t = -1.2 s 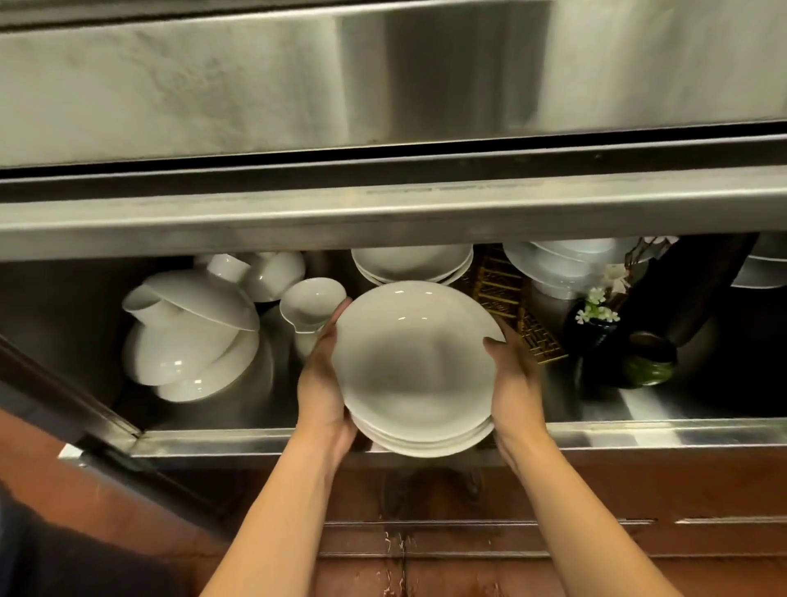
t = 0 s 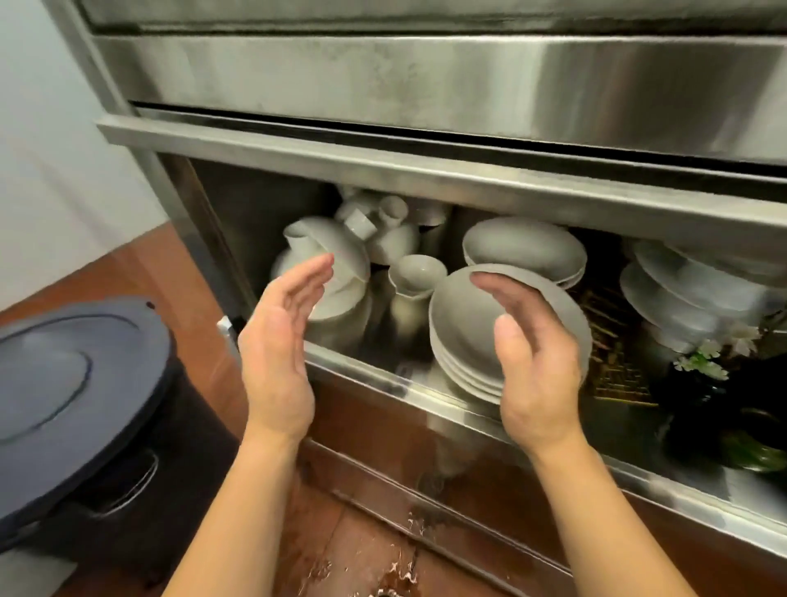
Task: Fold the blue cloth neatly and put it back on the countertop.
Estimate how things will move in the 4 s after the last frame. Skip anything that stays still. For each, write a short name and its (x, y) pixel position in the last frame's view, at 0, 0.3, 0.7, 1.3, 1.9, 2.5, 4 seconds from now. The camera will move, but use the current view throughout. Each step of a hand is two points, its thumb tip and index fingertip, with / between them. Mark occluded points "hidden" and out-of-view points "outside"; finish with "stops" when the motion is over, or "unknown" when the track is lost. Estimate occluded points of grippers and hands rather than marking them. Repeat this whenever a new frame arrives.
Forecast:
right hand: (493, 310)/(474, 280) (124, 505)/(115, 417) unknown

